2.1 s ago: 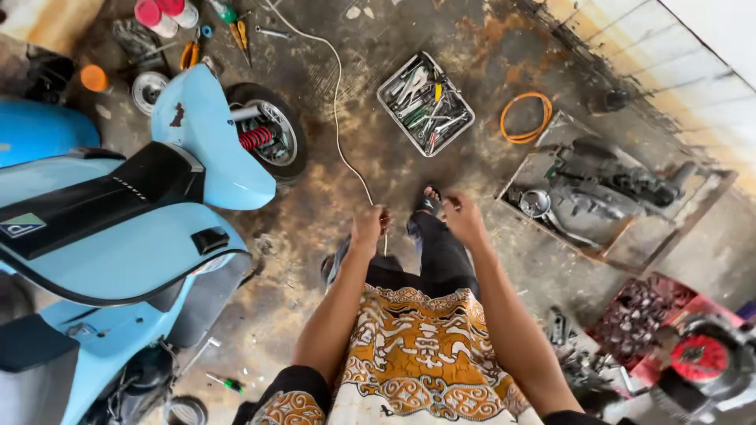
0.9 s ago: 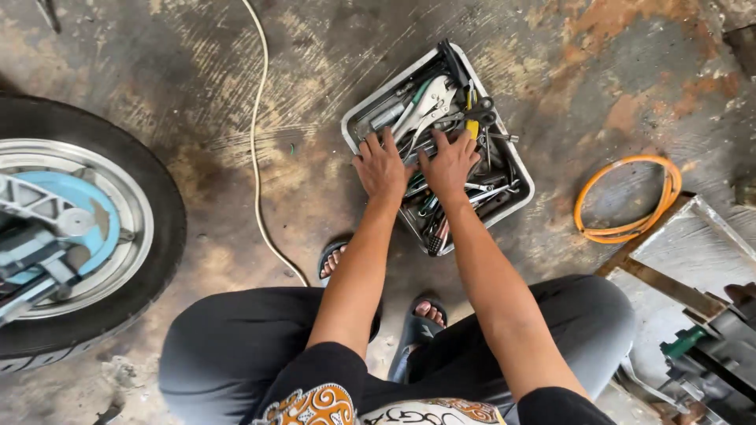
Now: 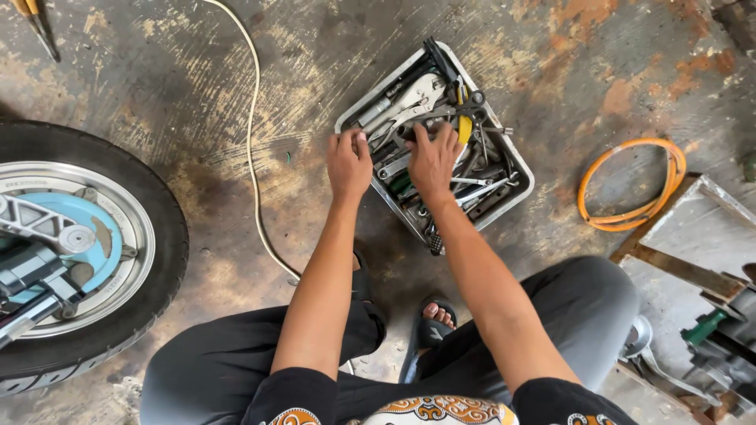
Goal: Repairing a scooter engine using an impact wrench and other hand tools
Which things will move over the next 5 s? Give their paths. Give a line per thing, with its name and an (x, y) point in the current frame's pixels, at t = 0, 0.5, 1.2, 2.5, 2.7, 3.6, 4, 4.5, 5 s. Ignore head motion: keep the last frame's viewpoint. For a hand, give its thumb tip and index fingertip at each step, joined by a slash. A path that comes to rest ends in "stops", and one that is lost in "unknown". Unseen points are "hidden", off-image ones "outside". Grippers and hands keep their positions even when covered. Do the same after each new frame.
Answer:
chrome sockets: (352, 132) (346, 161) (344, 155) (342, 131) (315, 129) (336, 131) (339, 126) (338, 125) (345, 126)
left hand: (364, 138)/(361, 134) (355, 154)/(360, 169) (340, 147)/(351, 152) (338, 119)/(344, 120) (307, 113)/(317, 120) (342, 121)/(332, 116) (339, 118)/(330, 108) (337, 119)/(331, 111) (342, 119)/(337, 110)
right hand: (405, 139)/(415, 130) (393, 181)/(398, 174) (415, 133)/(437, 123) (395, 242)/(396, 233) (388, 243)/(389, 234) (386, 265)/(387, 249) (393, 255)/(396, 240) (425, 234)/(441, 227) (396, 240)/(417, 199)

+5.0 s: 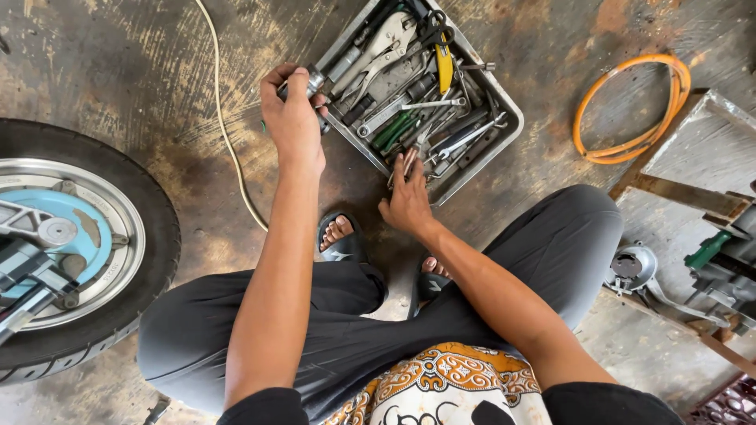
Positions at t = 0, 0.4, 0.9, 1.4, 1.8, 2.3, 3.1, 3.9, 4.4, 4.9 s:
chrome sockets: (306, 84) (309, 88) (279, 94) (273, 101) (261, 107) (272, 105) (244, 160) hidden hidden outside
silver locking pliers: (382, 48) (382, 48) (382, 48) (385, 38) (404, 72) (404, 80) (404, 80) hidden hidden hidden
left hand: (301, 76)/(296, 67) (315, 86)/(297, 68) (274, 81)/(266, 77) (260, 87)/(264, 86) (250, 99)/(252, 96) (265, 91)/(258, 94) (214, 141)/(267, 159) unknown
right hand: (386, 201)/(403, 156) (393, 191)/(404, 154) (401, 181)/(408, 166) (365, 91)/(341, 60) (389, 114)/(375, 95) (401, 130)/(386, 111) (270, 124)/(278, 125) unknown

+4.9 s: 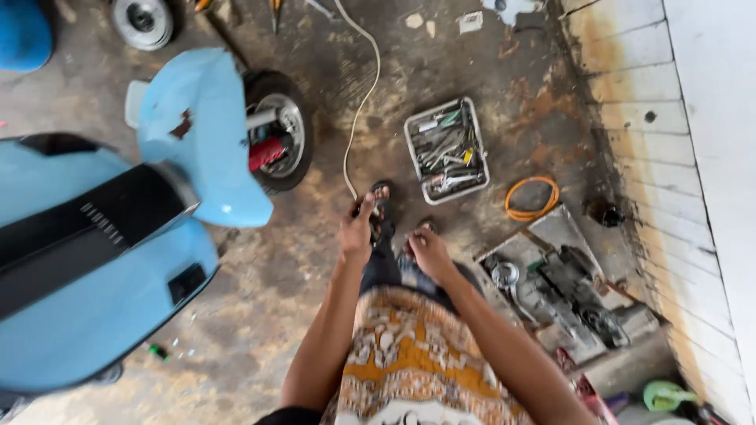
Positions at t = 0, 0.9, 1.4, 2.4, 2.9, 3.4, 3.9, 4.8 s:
chrome sockets: (364, 209) (408, 143) (415, 148) (422, 187) hidden hidden hidden hidden
long L-shaped socket wrench: (463, 115) (463, 115) (459, 113) (456, 153) (433, 239) (362, 136) outside outside
left hand: (371, 194)/(375, 200) (405, 134)/(406, 134) (411, 139)/(414, 138) (424, 172)/(425, 174) (437, 231)/(430, 226) (384, 133)/(395, 145) outside outside
right hand: (409, 235)/(407, 239) (450, 132)/(453, 126) (447, 131)/(448, 125) (468, 177)/(469, 174) (444, 258)/(434, 252) (392, 186)/(396, 169) outside outside

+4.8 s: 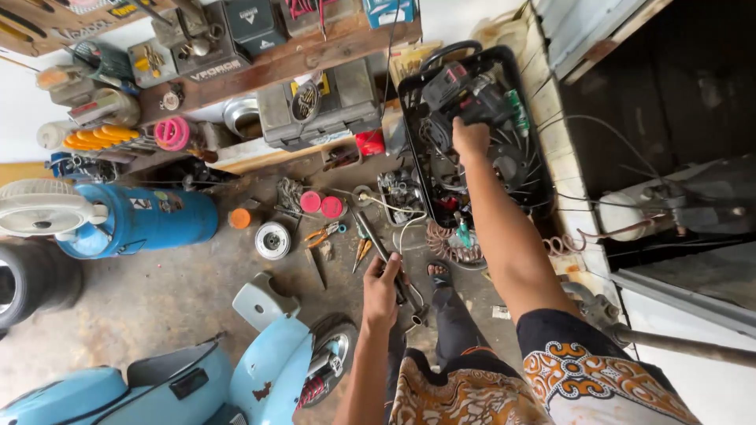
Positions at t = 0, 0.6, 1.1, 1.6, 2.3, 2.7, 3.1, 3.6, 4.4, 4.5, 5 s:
long L-shaped socket wrench: (384, 260) (367, 253) (386, 195) (423, 138) (467, 70) (435, 159) (398, 249) (339, 307) (315, 324) (314, 329) (290, 328)
cordless impact wrench: (478, 104) (496, 115) (532, 129) (541, 163) (553, 160) (534, 170) (478, 248) (422, 297) (356, 312) (354, 311) (383, 396)
black battery pack: (444, 86) (444, 86) (444, 86) (464, 77) (467, 79) (461, 177) (425, 269) (366, 340) (336, 353) (334, 356) (314, 330)
left hand: (395, 255)/(399, 263) (377, 244)/(381, 261) (400, 196)/(397, 209) (463, 114)/(449, 97) (463, 97)/(455, 79) (460, 195)/(436, 179) (426, 278)/(405, 263) (358, 319)/(351, 315) (319, 340)/(328, 327) (320, 346)/(330, 328) (298, 326)/(302, 324)
right hand: (453, 118)/(473, 127) (474, 120)/(487, 128) (490, 138)/(518, 128) (504, 179)/(523, 171) (516, 175)/(524, 170) (477, 178)/(512, 173) (434, 268)/(467, 258) (390, 322)/(419, 297) (334, 362)/(355, 299) (335, 365)/(357, 300) (350, 400)/(346, 403)

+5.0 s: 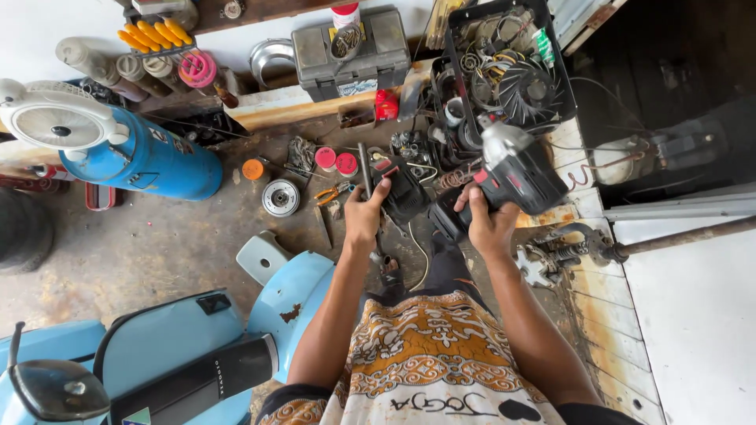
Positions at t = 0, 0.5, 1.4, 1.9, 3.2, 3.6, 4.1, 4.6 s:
long L-shaped socket wrench: (369, 195) (388, 193) (394, 205) (402, 225) (388, 210) (376, 219) (353, 276) (358, 289)
cordless impact wrench: (508, 177) (492, 191) (503, 197) (527, 187) (414, 179) (390, 193) (351, 248) (361, 266)
black battery pack: (399, 187) (414, 185) (420, 208) (418, 227) (427, 253) (437, 269) hidden hidden
left hand: (385, 183)/(379, 192) (408, 174)/(390, 166) (398, 194)/(407, 201) (409, 204)/(416, 222) (419, 209)/(398, 204) (409, 206)/(386, 199) (372, 251)/(355, 257) (380, 268)/(365, 274)
right hand: (474, 189)/(462, 204) (458, 196)/(449, 210) (467, 203)/(460, 213) (500, 201)/(492, 196) (418, 211)/(408, 186) (407, 231)/(397, 196) (372, 273)/(369, 252) (379, 291)/(379, 276)

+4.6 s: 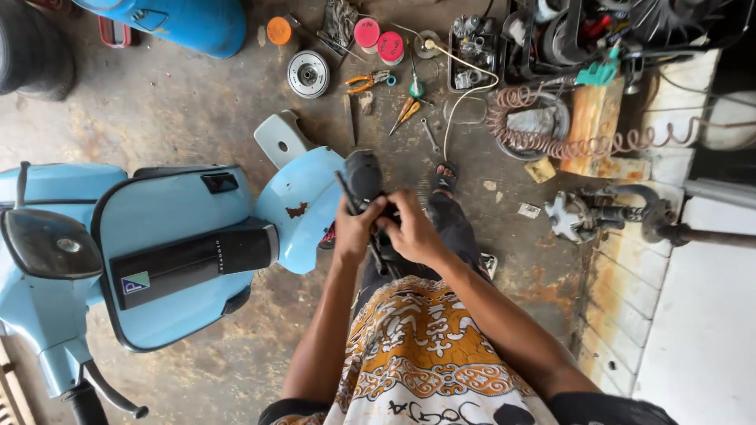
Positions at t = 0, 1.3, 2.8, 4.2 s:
long L-shaped socket wrench: (358, 213) (386, 353) (417, 271) (354, 363)
cordless impact wrench: (367, 189) (403, 356) (423, 272) (358, 365)
black battery pack: hidden hidden (406, 294) (339, 402)
adjustable wrench: hidden hidden (447, 278) (388, 351)
left hand: (388, 196)/(370, 197) (407, 369)/(392, 345) (423, 278)/(416, 266) (359, 378)/(350, 357)
right hand: (380, 221)/(384, 205) (391, 390)/(407, 374) (435, 270)/(446, 277) (387, 366)/(382, 365)

